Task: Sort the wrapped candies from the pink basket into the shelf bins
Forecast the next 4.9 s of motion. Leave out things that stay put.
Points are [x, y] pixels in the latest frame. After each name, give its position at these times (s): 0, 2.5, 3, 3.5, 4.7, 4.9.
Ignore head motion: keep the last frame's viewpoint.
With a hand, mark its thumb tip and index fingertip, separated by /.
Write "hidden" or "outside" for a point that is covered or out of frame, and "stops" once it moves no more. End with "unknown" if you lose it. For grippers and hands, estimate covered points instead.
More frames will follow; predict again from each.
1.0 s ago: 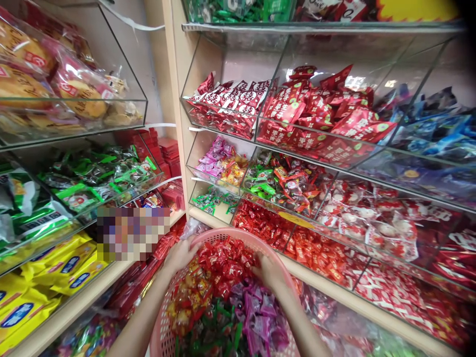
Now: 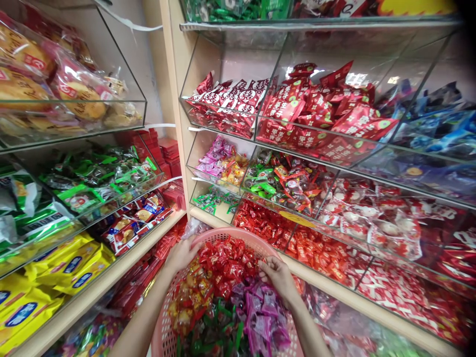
pink plastic basket: [228, 301] [231, 306] [237, 293] [233, 285] [240, 293] [240, 292]
left hand: [201, 244]/[199, 240] [230, 233]/[221, 238] [233, 232]/[224, 238] [232, 231]/[223, 237] stops

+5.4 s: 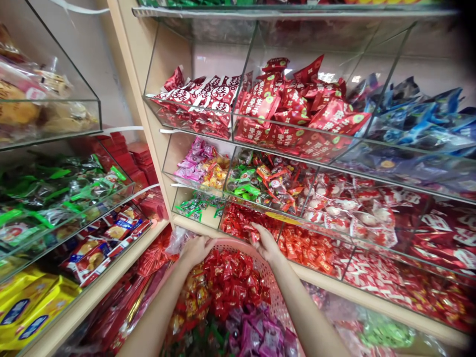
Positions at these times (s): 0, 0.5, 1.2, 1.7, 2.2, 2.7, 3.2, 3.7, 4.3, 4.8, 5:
pink plastic basket: [232, 306] [230, 308] [231, 309] [231, 309] [231, 313] [229, 315] [229, 316] [228, 316] [231, 309] stops
small bunch of red candies: [254, 236] [236, 250] [241, 271] hidden hidden hidden hidden hidden hidden hidden hidden
right hand: [252, 223]/[252, 225] [227, 246]/[229, 243] [238, 254]/[237, 249] [233, 249]/[236, 249] [257, 247]/[255, 250] [242, 254]/[244, 250] [252, 259]/[259, 251] [220, 280]/[221, 273] [238, 231]/[242, 223] [227, 227]/[243, 214] [227, 228]/[242, 214]

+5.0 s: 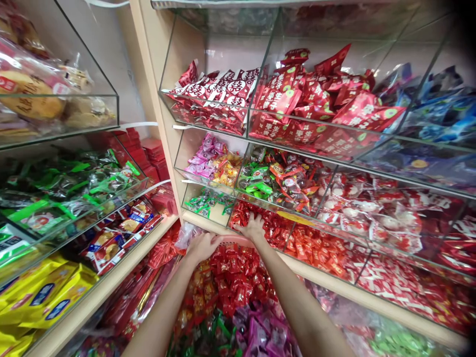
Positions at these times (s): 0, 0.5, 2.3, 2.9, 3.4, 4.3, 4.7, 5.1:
pink plastic basket: [237, 303] [236, 304] [236, 300] [235, 295] [236, 297] [236, 293] [236, 297] [236, 301]
handful of red candies: hidden hidden [266, 221] [267, 227] [243, 259] [241, 261] [246, 264] [260, 267]
right hand: [236, 225]/[250, 212] [242, 223]/[250, 214] [275, 215]/[269, 215] [273, 217]/[268, 218] [241, 242]/[237, 246] [239, 243]/[234, 248] [251, 254]/[241, 248] [262, 254]/[260, 248]

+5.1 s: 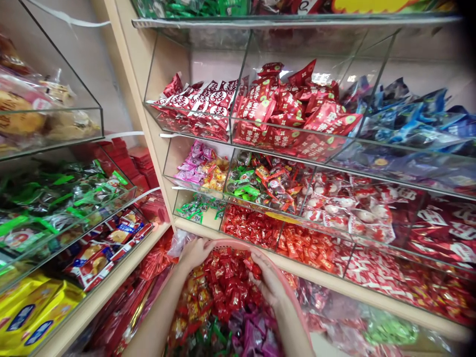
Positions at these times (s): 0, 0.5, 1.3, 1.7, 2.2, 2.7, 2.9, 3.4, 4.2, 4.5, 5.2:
right hand: [254, 256]/[252, 250] [242, 264]/[245, 257] [262, 264]/[263, 259] [259, 267]/[259, 263] [253, 262]/[260, 260] [275, 260]/[270, 259] [266, 265]/[264, 259] [262, 266]/[262, 261] [265, 264]/[266, 259] [260, 270]/[261, 266] [271, 260]/[266, 263]

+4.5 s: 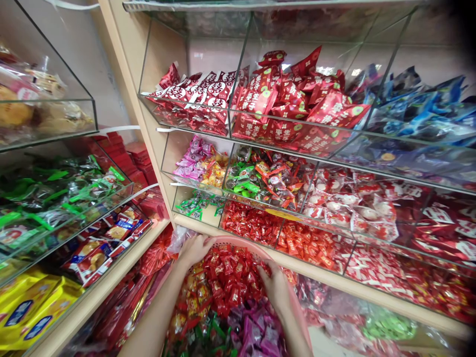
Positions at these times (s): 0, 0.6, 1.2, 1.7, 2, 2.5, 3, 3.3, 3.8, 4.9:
red wrapped candy: hidden hidden hidden hidden hidden hidden [246, 254] [230, 260] [238, 263] [243, 258]
left hand: [215, 239]/[210, 242] [214, 239]/[210, 242] [215, 238]/[209, 243] [215, 239]/[209, 243] [214, 239]/[208, 243] [214, 239]/[209, 243] [214, 237]/[212, 235] [229, 255]/[229, 258] [236, 260]/[233, 273] [240, 258]/[239, 259]
right hand: [259, 267]/[260, 262] [270, 257]/[265, 260] [264, 259]/[261, 259] [262, 259]/[260, 265] [259, 256]/[259, 261] [260, 256]/[257, 259] [251, 259]/[249, 254] [235, 267]/[233, 261] [235, 267]/[236, 272] [244, 266]/[241, 265]

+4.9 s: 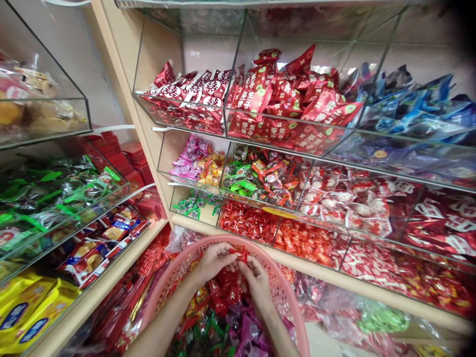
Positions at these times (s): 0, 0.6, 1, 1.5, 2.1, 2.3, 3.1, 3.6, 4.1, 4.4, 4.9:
red wrapped candy: [241, 256] [240, 256] [245, 261] [247, 263] [252, 267] [251, 267] [255, 276] [265, 270] [256, 265] [256, 263] [228, 238]
left hand: [237, 256]/[237, 257] [235, 255]/[235, 260] [240, 265]/[240, 273] [242, 267]/[245, 278] [247, 272]/[249, 282] [248, 272]/[249, 283] [246, 262]/[247, 271] [252, 259]/[245, 272] [260, 271]/[254, 274] [257, 269]/[255, 272] [229, 242]/[230, 244]
right hand: [242, 264]/[239, 263] [249, 261]/[242, 264] [252, 259]/[250, 272] [252, 259]/[252, 269] [255, 258]/[242, 259] [257, 258]/[245, 269] [270, 255]/[252, 260] [280, 254]/[269, 251] [266, 256]/[258, 248] [263, 257]/[253, 247] [283, 254]/[275, 249]

